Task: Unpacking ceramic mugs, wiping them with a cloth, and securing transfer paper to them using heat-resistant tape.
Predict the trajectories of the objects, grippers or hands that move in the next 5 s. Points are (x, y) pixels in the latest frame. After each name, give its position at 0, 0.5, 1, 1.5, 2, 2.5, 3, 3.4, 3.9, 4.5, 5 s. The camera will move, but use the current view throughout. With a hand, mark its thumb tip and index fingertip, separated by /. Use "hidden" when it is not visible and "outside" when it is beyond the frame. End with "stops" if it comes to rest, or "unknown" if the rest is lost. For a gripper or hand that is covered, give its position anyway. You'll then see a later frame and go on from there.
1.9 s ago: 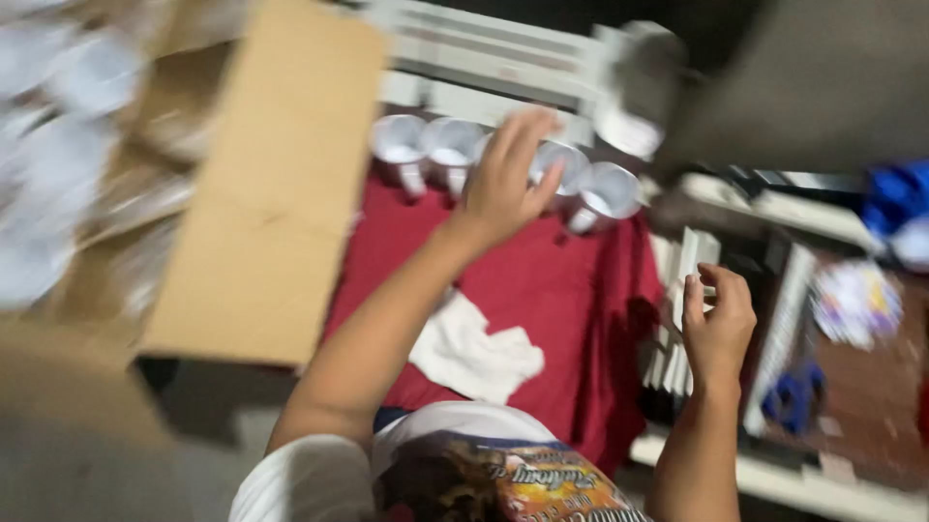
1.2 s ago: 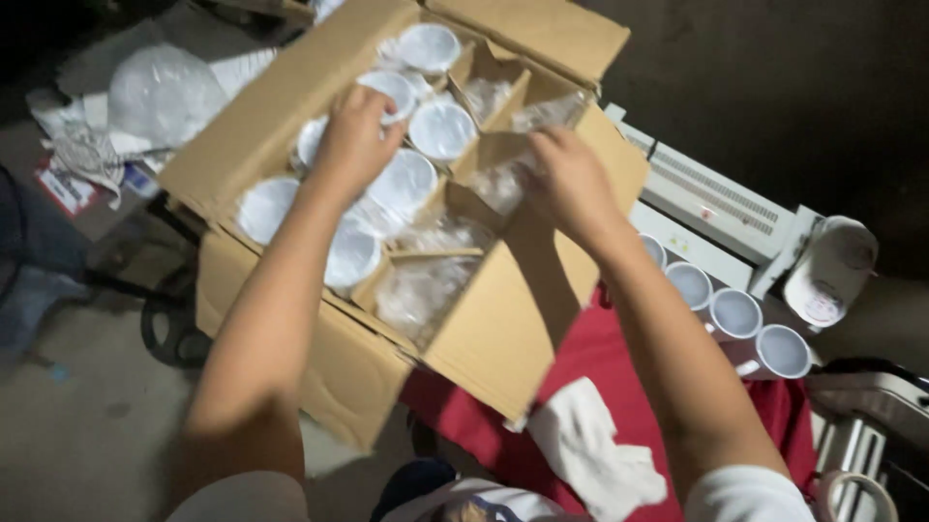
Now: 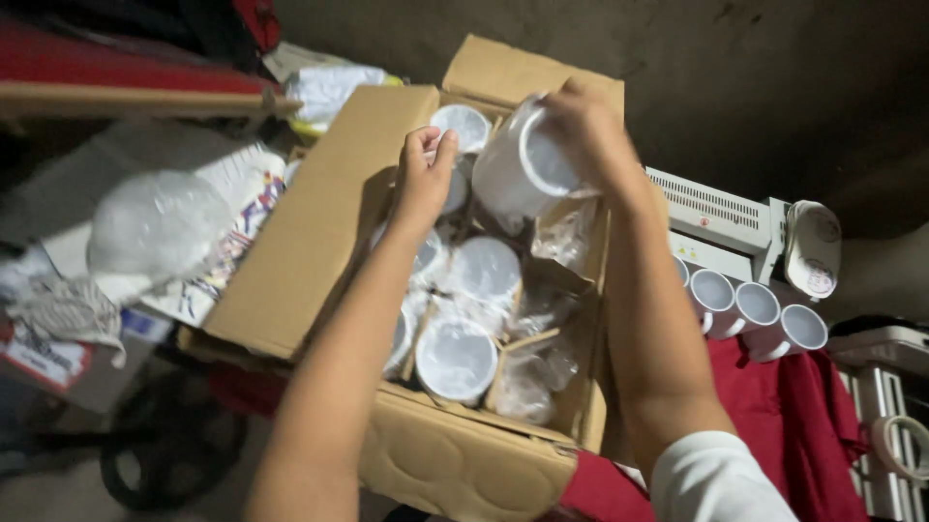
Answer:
white ceramic mug: (525, 162) (513, 122) (528, 101) (520, 99) (505, 88) (508, 102) (542, 121) (538, 127) (544, 123) (572, 119) (630, 85)
clear plastic bag: (520, 168) (516, 122) (551, 83) (543, 79) (512, 102) (519, 112) (512, 110) (501, 123) (540, 134) (516, 102) (569, 170)
left hand: (453, 140)/(443, 134) (452, 90)/(494, 109) (461, 82)/(504, 96) (449, 86)/(495, 93) (437, 82)/(484, 88) (437, 78)/(487, 73) (458, 90)/(508, 94) (459, 95)/(506, 99) (485, 96)/(511, 113) (481, 87)/(460, 55) (528, 169)/(528, 168)
right hand: (541, 104)/(539, 111) (575, 71)/(563, 79) (581, 113)/(579, 96) (582, 111)/(597, 83) (543, 144)/(542, 146) (543, 143)/(542, 135) (514, 176)/(479, 134) (517, 183)/(512, 182) (595, 109)/(595, 109) (614, 98)/(611, 105) (683, 100)/(672, 87)

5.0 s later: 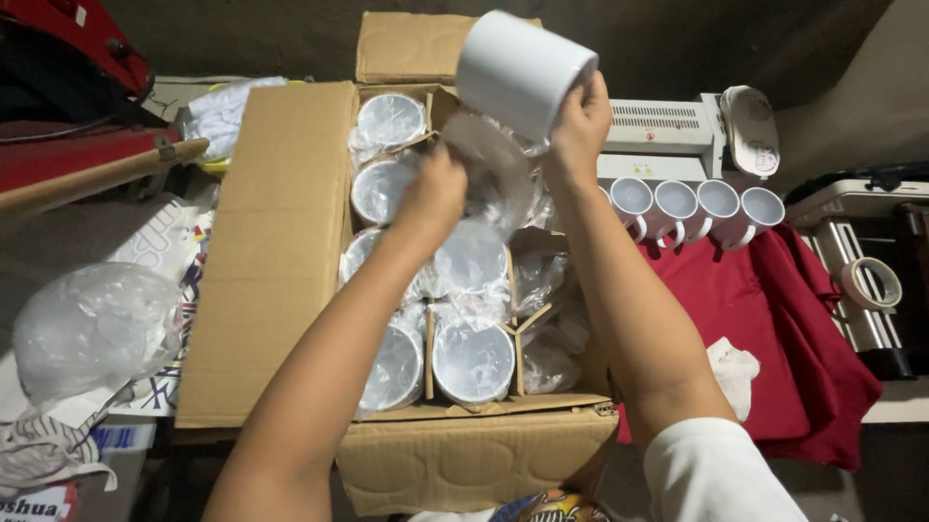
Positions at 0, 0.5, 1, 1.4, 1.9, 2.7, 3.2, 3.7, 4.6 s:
white ceramic mug: (523, 75) (518, 113) (635, 107) (801, 189) (730, 247) (684, 270) (711, 260) (708, 268) (681, 276)
clear plastic bag: (491, 171) (491, 228) hidden hidden hidden hidden hidden hidden hidden
white wiping cloth: (730, 376) (730, 376) (730, 376) (730, 376) (730, 376) (734, 346) (737, 292) (731, 324) (739, 360)
left hand: (450, 181)/(451, 178) (493, 202)/(485, 194) (686, 219)/(628, 183) (858, 282)/(834, 255) (723, 276)/(712, 278) (684, 288)/(663, 291) (713, 290)/(694, 278) (766, 287)/(757, 269) (619, 284)/(633, 296)
right hand: (577, 75)/(563, 65) (560, 124)/(561, 110) (667, 144)/(642, 134) (796, 235)/(774, 219) (724, 275)/(714, 280) (726, 322)/(719, 319) (719, 310)/(721, 271) (713, 276)/(688, 286) (738, 291)/(717, 272)

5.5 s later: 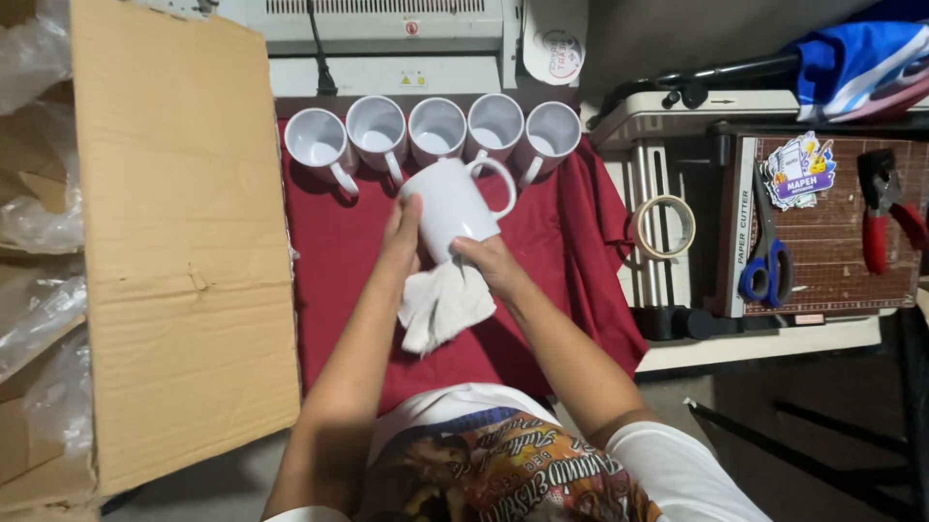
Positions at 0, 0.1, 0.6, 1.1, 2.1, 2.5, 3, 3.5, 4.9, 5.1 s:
white ceramic mug: (451, 207) (461, 204) (460, 198) (479, 210) (461, 201) (456, 204) (468, 192) (388, 174) (447, 191) (454, 198)
white wiping cloth: (444, 304) (450, 293) (459, 292) (533, 214) (468, 277) (465, 317) (464, 285) (486, 238) (463, 276) (464, 280)
left hand: (405, 202)/(429, 192) (405, 195)/(400, 183) (438, 218)/(440, 187) (463, 218)/(411, 187) (450, 191)/(450, 170) (410, 203)/(454, 186) (471, 204)/(465, 180) (348, 161)/(399, 143) (437, 212)/(432, 182) (440, 209)/(440, 186)
right hand: (463, 242)/(450, 216) (448, 244)/(446, 221) (488, 215)/(458, 201) (453, 246)/(453, 212) (464, 244)/(444, 225) (477, 248)/(459, 211) (470, 229)/(458, 212) (528, 201)/(499, 198) (536, 184)/(447, 177) (540, 199)/(455, 184)

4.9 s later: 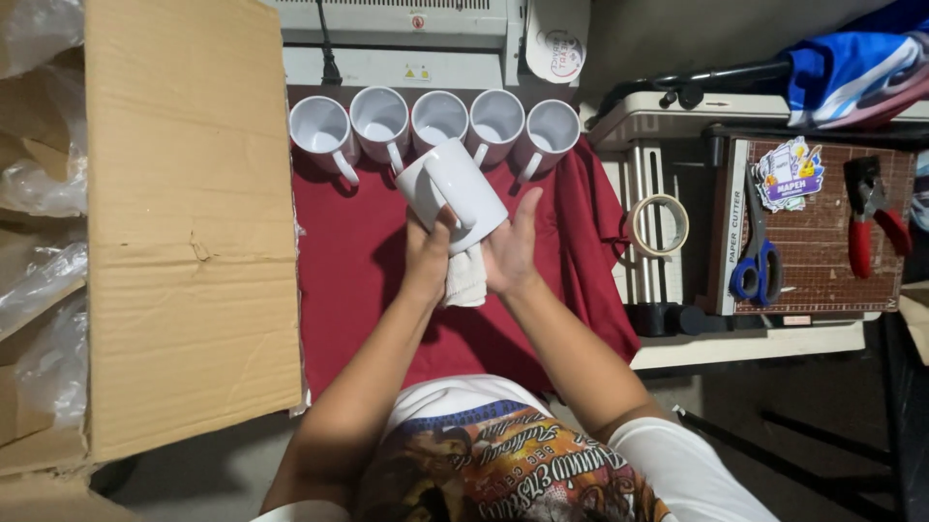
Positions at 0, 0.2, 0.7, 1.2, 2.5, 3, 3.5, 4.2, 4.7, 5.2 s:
white ceramic mug: (451, 196) (454, 202) (457, 192) (443, 184) (486, 238) (505, 225) (505, 262) (474, 273) (443, 225) (482, 290)
white wiping cloth: (464, 278) (464, 284) (532, 239) (470, 275) (515, 249) (541, 241) (523, 197) (516, 199) (498, 236) (491, 259)
left hand: (441, 214)/(436, 187) (444, 212)/(444, 191) (472, 207)/(439, 180) (432, 205)/(436, 174) (483, 237)/(474, 201) (494, 250)/(470, 189) (449, 208)/(457, 220) (429, 241)/(465, 224) (438, 228)/(437, 216) (485, 276)/(455, 213)
right hand: (539, 191)/(452, 182) (541, 206)/(458, 190) (500, 249)/(458, 218) (548, 220)/(465, 194) (524, 218)/(505, 202) (524, 199)/(499, 192) (521, 205)/(500, 199) (506, 201)/(503, 186) (487, 245)/(483, 224) (496, 250)/(479, 238)

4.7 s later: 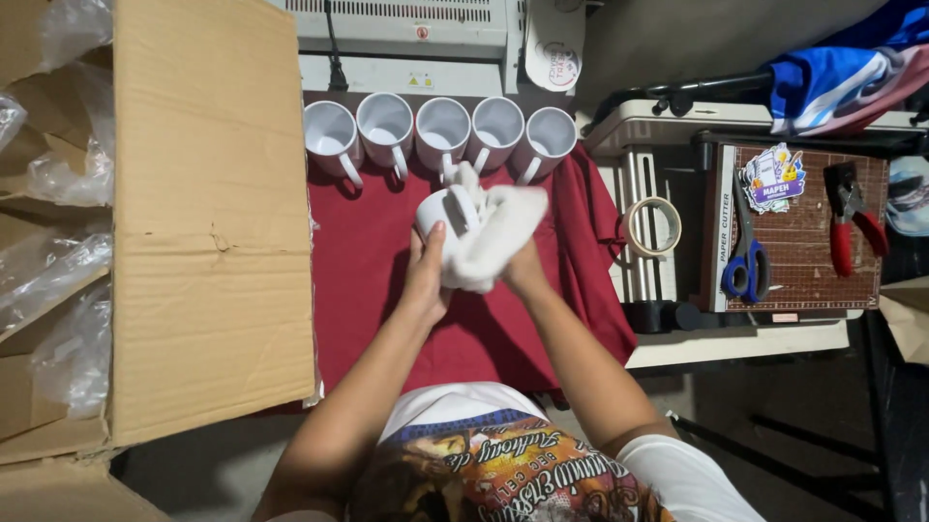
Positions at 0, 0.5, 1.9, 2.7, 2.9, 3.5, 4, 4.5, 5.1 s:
white ceramic mug: (447, 220) (486, 282) (530, 263) (526, 243) (535, 244) (622, 260) stops
white wiping cloth: (493, 235) (486, 257) (473, 300) stops
roll of cream tape: (652, 226) (652, 226) (652, 226) (652, 226) (652, 226) (667, 229) (520, 216) (551, 246) (571, 260)
left hand: (435, 226)/(434, 215) (483, 274)/(453, 212) (498, 297)/(489, 208) (471, 238)/(468, 222) (470, 233)/(467, 219) (579, 260)/(582, 239) (526, 263)/(535, 243) (559, 301)/(557, 278) (574, 268)/(576, 231)
right hand: (483, 244)/(479, 223) (493, 249)/(475, 236) (552, 222)/(505, 231) (474, 268)/(512, 226) (482, 271)/(517, 224) (654, 259)/(659, 251) (572, 271)/(599, 237) (587, 244)/(582, 241) (594, 250)/(592, 235)

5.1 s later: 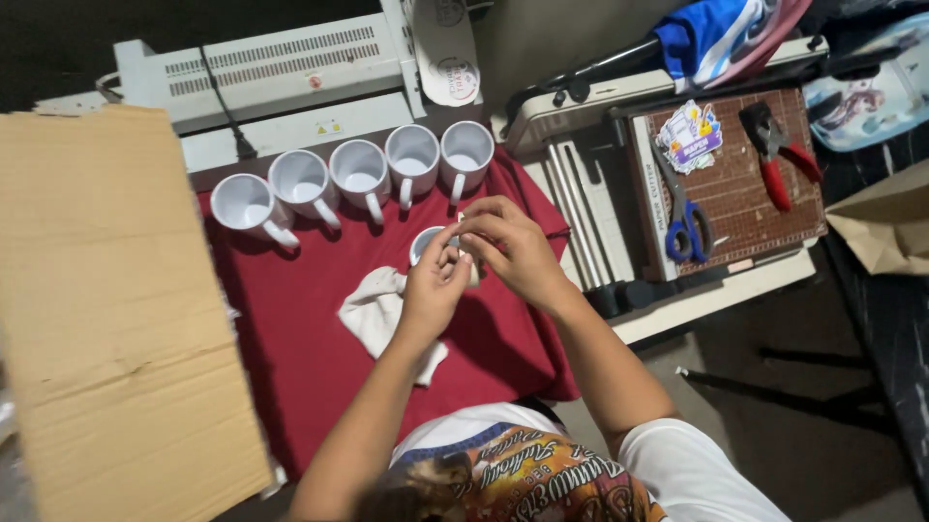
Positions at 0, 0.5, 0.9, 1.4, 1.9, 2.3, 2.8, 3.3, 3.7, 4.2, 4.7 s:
blue-handled scissors: (681, 213) (657, 204) (653, 221) (584, 220) (553, 218) (546, 215) stops
left hand: (469, 261)/(464, 226) (467, 238)/(472, 235) (466, 230)/(470, 222) (448, 233)/(456, 222) (447, 232)/(454, 214) (457, 238)/(463, 219) (458, 240)/(462, 219) (459, 240)/(462, 217) (463, 241)/(464, 214) stops
right hand: (466, 241)/(461, 228) (654, 230)/(671, 216) (659, 249)/(670, 232) (625, 272)/(616, 219) (601, 251)/(578, 213) (585, 252)/(566, 208) (584, 248)/(567, 208) (584, 260)/(564, 210) (588, 250)/(572, 212) (592, 246)/(573, 211) (599, 239)/(575, 209)

